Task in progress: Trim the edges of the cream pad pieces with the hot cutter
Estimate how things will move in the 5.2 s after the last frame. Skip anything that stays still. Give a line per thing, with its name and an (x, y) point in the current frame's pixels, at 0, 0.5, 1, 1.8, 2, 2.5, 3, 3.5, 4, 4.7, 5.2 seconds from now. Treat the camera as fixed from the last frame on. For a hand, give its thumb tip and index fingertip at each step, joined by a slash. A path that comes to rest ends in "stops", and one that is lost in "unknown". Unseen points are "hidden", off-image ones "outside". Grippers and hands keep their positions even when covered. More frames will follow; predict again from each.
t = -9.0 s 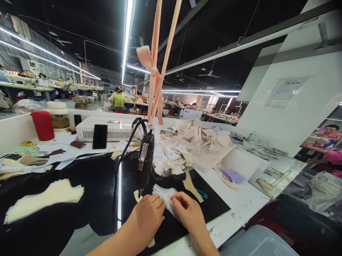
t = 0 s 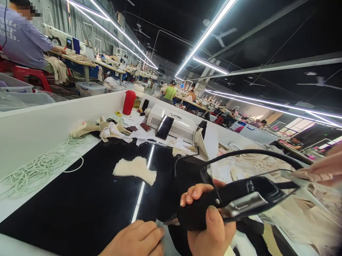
sheer grey fabric piece: hidden hidden (166, 243) (163, 243) (164, 244) (162, 243) (162, 240) (145, 239) (164, 245) (162, 242) (161, 242)
right hand: (211, 200)/(216, 184) (203, 194)/(208, 183) (199, 193)/(204, 179) (252, 241)/(249, 220) (249, 236)/(249, 220) (254, 245)/(252, 228) (246, 239)/(244, 217) (206, 225)/(207, 202) outside/(275, 242) (262, 255)/(265, 237) (260, 253)/(262, 238)

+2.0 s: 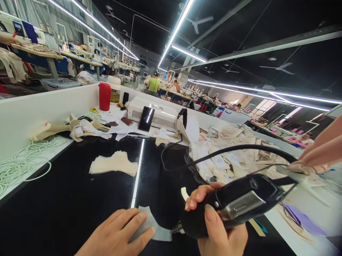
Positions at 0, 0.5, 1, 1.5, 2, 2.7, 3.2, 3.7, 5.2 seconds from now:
black hot cutter: (232, 206) (235, 212) (224, 206) (188, 200) (256, 224) (247, 220) (246, 223) (202, 203) (162, 197)
sheer grey fabric piece: (148, 226) (147, 226) (147, 223) (131, 227) (147, 227) (148, 225) (148, 225) (136, 225) (124, 234)
left hand: (145, 246)/(150, 229) outside/(151, 230) (133, 235)/(148, 220) (107, 245)/(115, 236) (133, 246)/(140, 238) outside/(166, 244) outside/(167, 246) (100, 248)/(114, 236) (106, 234)/(119, 235)
right hand: (208, 200)/(212, 187) (212, 206)/(213, 193) (204, 202)/(206, 186) (167, 199)/(174, 180) (227, 217)/(229, 200) (218, 212)/(223, 198) (216, 211)/(220, 199) (182, 200)/(186, 182) (144, 198)/(157, 176)

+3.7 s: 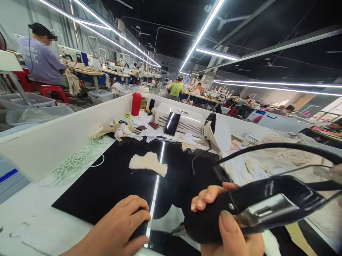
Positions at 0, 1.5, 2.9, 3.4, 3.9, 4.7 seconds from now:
black hot cutter: (250, 210) (207, 195) (226, 195) (228, 200) (231, 206) (244, 201)
sheer grey fabric piece: (167, 222) (157, 227) (166, 227) (164, 232) (164, 229) (166, 221)
left hand: (137, 233)/(149, 225) (142, 221)/(153, 226) (158, 254)/(175, 218) outside/(177, 214) (154, 250)/(172, 226) (165, 242)/(175, 217)
right hand: (226, 203)/(227, 188) (188, 193)/(195, 177) (203, 186)/(211, 179) unknown

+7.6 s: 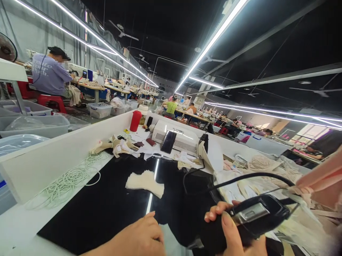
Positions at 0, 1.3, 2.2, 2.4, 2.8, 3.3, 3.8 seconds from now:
black hot cutter: (246, 222) (237, 228) (233, 246) (230, 245) (249, 234) (242, 231) (255, 236)
sheer grey fabric piece: (170, 242) (166, 251) (164, 250) (164, 249) (164, 252) (165, 252) (167, 252)
right hand: (221, 206)/(233, 204) (212, 214)/(223, 210) (210, 235)/(214, 218) (209, 234)/(213, 216) (223, 217)/(235, 214) (219, 215)/(230, 212) (229, 215)/(242, 214)

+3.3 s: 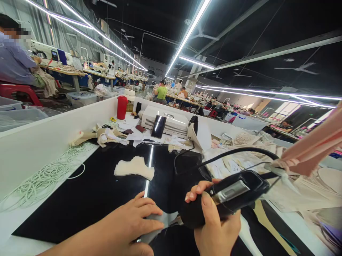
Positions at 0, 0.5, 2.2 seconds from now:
black hot cutter: (223, 198) (235, 200) (247, 178)
sheer grey fabric piece: (158, 225) (159, 225) (150, 205)
left hand: outside/(169, 232) outside/(170, 232) (149, 196)/(149, 193)
right hand: (204, 188)/(214, 184) (213, 187)/(224, 184) unknown

